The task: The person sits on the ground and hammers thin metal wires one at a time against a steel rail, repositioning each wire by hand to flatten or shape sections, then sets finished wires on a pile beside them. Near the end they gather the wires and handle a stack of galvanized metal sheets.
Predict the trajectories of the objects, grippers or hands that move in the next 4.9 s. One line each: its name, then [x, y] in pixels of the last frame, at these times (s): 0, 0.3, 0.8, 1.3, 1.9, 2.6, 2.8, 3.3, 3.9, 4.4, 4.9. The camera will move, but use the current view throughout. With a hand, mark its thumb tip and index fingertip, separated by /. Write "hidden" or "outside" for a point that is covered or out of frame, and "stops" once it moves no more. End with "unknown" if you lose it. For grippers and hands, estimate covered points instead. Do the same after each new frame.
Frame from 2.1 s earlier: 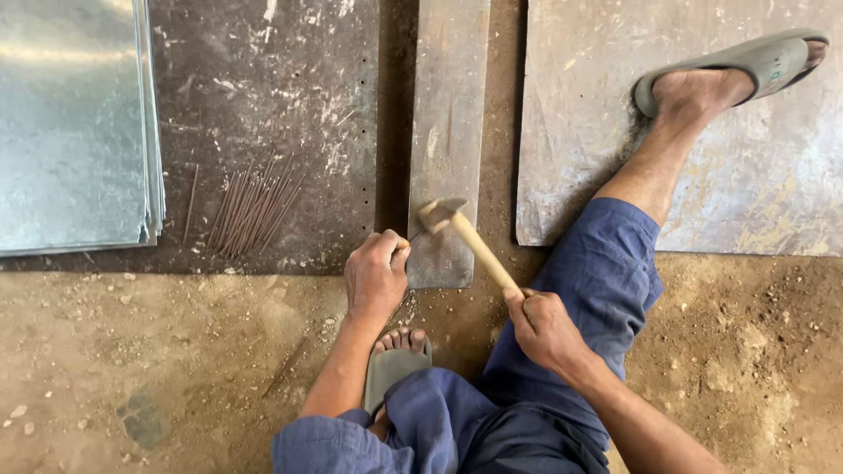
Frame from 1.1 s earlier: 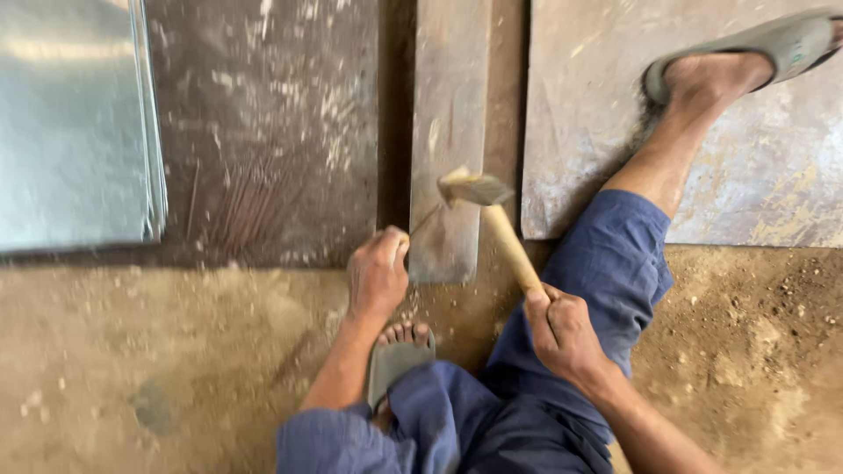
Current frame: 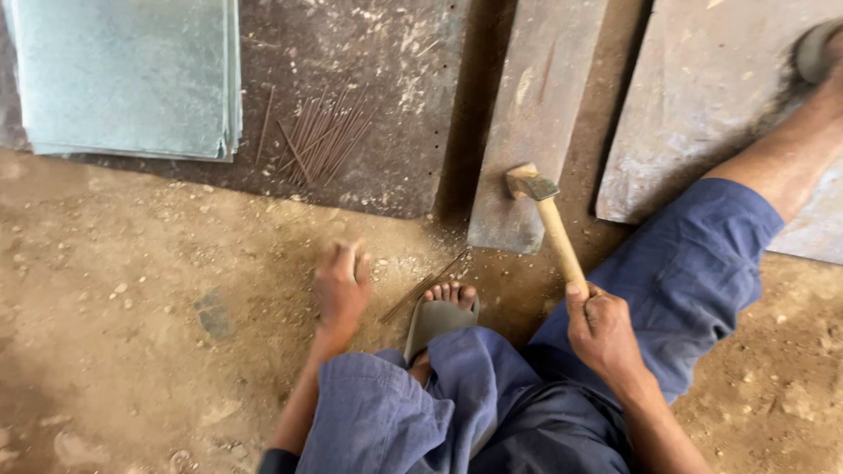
wooden-handled hammer: [553, 226] [541, 232] [560, 228] [580, 214] [601, 189] [600, 200] [575, 195] [547, 232] [584, 228] [609, 202] [608, 207]
thin rusty wire: hidden [340, 291] [407, 243] [491, 183] [501, 171] [500, 172] [491, 178] [486, 182] [495, 180] [502, 178] [497, 185]
left hand: [360, 245]/[355, 231] [329, 301]/[321, 291] [374, 246]/[371, 241] [475, 198]/[466, 196] [472, 190]/[471, 191] [472, 192]/[471, 194] [472, 192]/[471, 195] [473, 192]/[471, 193] [471, 199]/[469, 198] stops
right hand: [572, 286]/[580, 315] [571, 284]/[577, 312] [570, 282]/[571, 307] [582, 269]/[593, 304] [600, 255]/[604, 290] [601, 261]/[601, 285] [590, 264]/[593, 289] [579, 281]/[583, 301] [601, 268]/[598, 287] [605, 267]/[608, 297] [604, 265]/[614, 301]

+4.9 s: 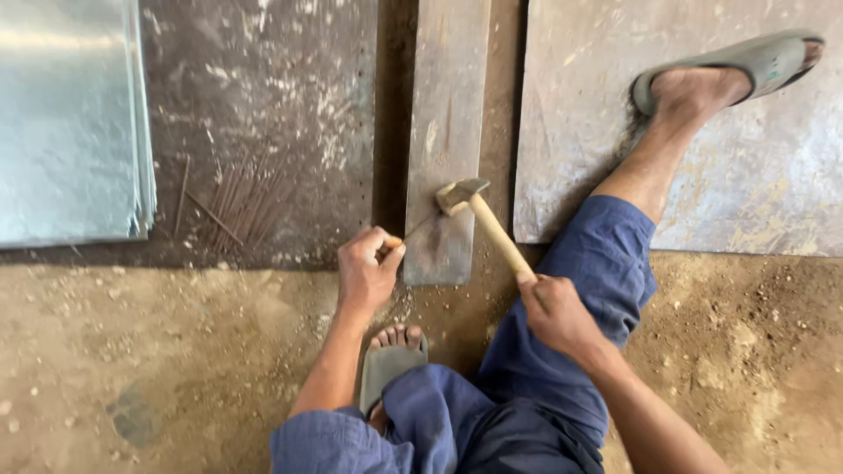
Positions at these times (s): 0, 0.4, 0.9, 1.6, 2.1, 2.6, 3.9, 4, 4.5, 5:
wooden-handled hammer: [490, 225] [504, 223] [484, 239] [483, 245] [427, 319] [427, 319] [474, 221] [486, 227] [495, 201] [484, 233]
thin rusty wire: [420, 225] [426, 222] [419, 228] [417, 225] [459, 239] [428, 276] [421, 217] [421, 218] [424, 211] [419, 219]
left hand: [402, 245]/[395, 245] [401, 246]/[396, 246] [403, 244]/[399, 245] [398, 247]/[394, 247] [452, 255]/[451, 251] [404, 253]/[410, 250] [404, 242]/[400, 241] stops
right hand: [522, 282]/[537, 313] [525, 279]/[532, 310] [521, 292]/[537, 321] [514, 301]/[529, 332] [475, 256]/[468, 246] unknown

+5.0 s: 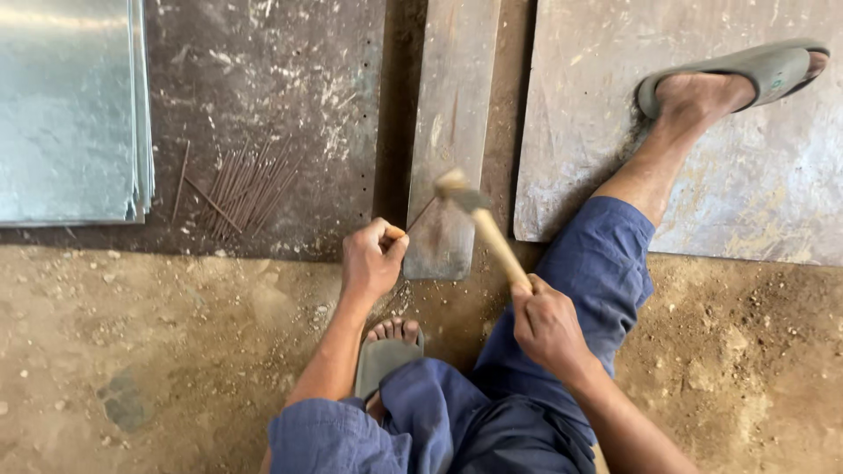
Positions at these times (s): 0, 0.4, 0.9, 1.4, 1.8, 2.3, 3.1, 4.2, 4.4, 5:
wooden-handled hammer: [489, 230] [474, 238] [476, 228] [522, 219] [495, 220] [498, 246] [470, 245] [480, 256] stops
left hand: [406, 236]/[400, 236] [405, 238]/[399, 237] [406, 243]/[400, 242] [409, 244]/[400, 242] [412, 246]/[402, 243] [410, 247]/[402, 242] [248, 200]/[186, 184] [329, 363]/[319, 355] [335, 356]/[325, 351] [374, 252]/[370, 247]
right hand: [520, 282]/[524, 299] [504, 295]/[518, 320] [514, 282]/[524, 307] [533, 272]/[535, 297] [525, 275]/[533, 300] [521, 295]/[521, 308] [502, 300]/[516, 326] [498, 307]/[510, 333] stops

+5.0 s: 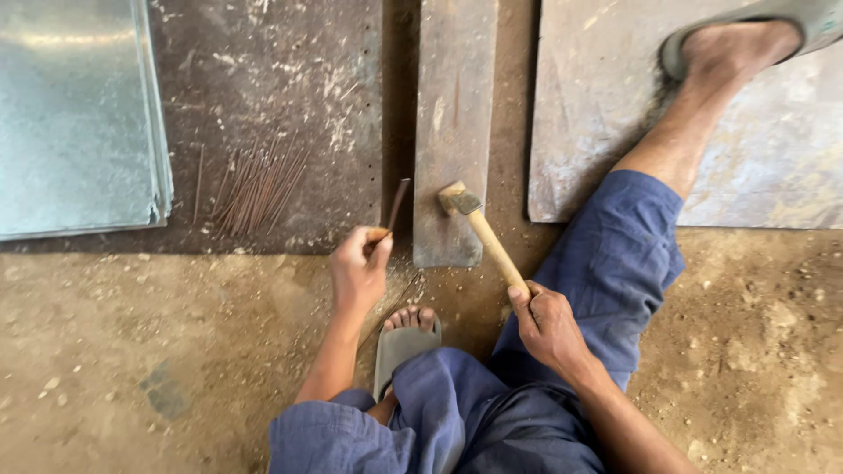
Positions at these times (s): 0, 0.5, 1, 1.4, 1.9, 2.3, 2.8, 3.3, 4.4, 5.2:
wooden-handled hammer: [486, 236] [528, 203] [515, 203] [488, 202] [538, 195] [510, 209] [506, 190] [499, 203] [488, 226] [496, 189]
thin rusty wire: [396, 208] [431, 193] [430, 191] [426, 199] [431, 195] [432, 194] [434, 196] [431, 200] [427, 207] [428, 195]
left hand: [384, 241]/[380, 236] [416, 222]/[408, 221] [414, 222]/[409, 221] [415, 220]/[409, 220] [416, 225]/[410, 223] [417, 225]/[409, 223] [423, 227]/[411, 225] [422, 230]/[411, 225] [422, 230]/[411, 227] [420, 221]/[411, 221]
right hand: [515, 289]/[524, 311] [545, 278]/[539, 296] [534, 257]/[541, 280] [522, 263]/[532, 279] [545, 249]/[540, 264] [537, 255]/[544, 280] [535, 248]/[542, 272] [539, 253]/[546, 276] [520, 277]/[531, 299] [525, 245]/[540, 276]

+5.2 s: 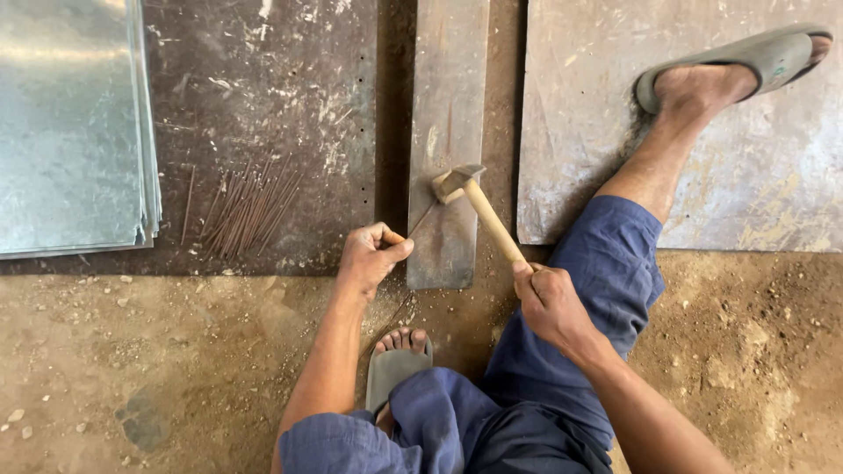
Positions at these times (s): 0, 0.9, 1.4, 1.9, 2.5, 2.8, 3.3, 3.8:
wooden-handled hammer: [487, 216] [491, 212] [482, 242] [474, 255] [484, 300] [484, 300] [484, 300] [485, 291]
thin rusty wire: [420, 220] [420, 221] [419, 223] [417, 227] [379, 203] [420, 229] [472, 290] [426, 213]
left hand: [412, 245]/[403, 245] [414, 246]/[404, 246] [414, 247]/[404, 247] [413, 245]/[403, 246] [398, 247]/[403, 247] [439, 268]/[441, 263] [442, 303]/[442, 300] [407, 237]/[401, 236]
right hand: [515, 270]/[530, 300] [523, 264]/[529, 291] [513, 283]/[525, 308] [506, 300]/[516, 322] [502, 314]/[499, 301] [452, 280]/[445, 281] [512, 277]/[513, 275] [498, 336]/[506, 354]

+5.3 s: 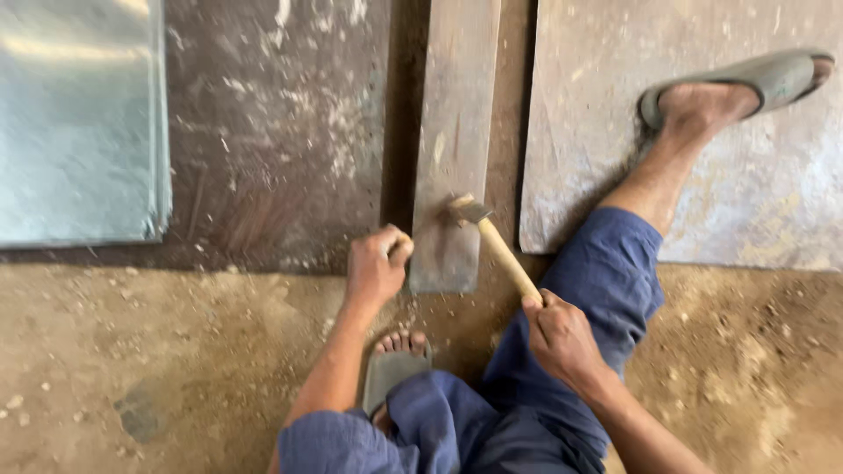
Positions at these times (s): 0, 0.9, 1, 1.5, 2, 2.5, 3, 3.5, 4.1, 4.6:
wooden-handled hammer: [499, 249] [489, 224] [503, 233] [503, 222] [497, 235] [486, 239] [475, 246] [520, 231] [489, 227] [505, 236]
right hand: [524, 297]/[533, 315] [520, 283]/[534, 309] [525, 286]/[531, 304] [529, 281]/[537, 306] [522, 284]/[529, 306] [512, 296]/[520, 312] [512, 295]/[524, 318] [534, 283]/[537, 309] [520, 281]/[529, 306] [526, 285]/[530, 306]

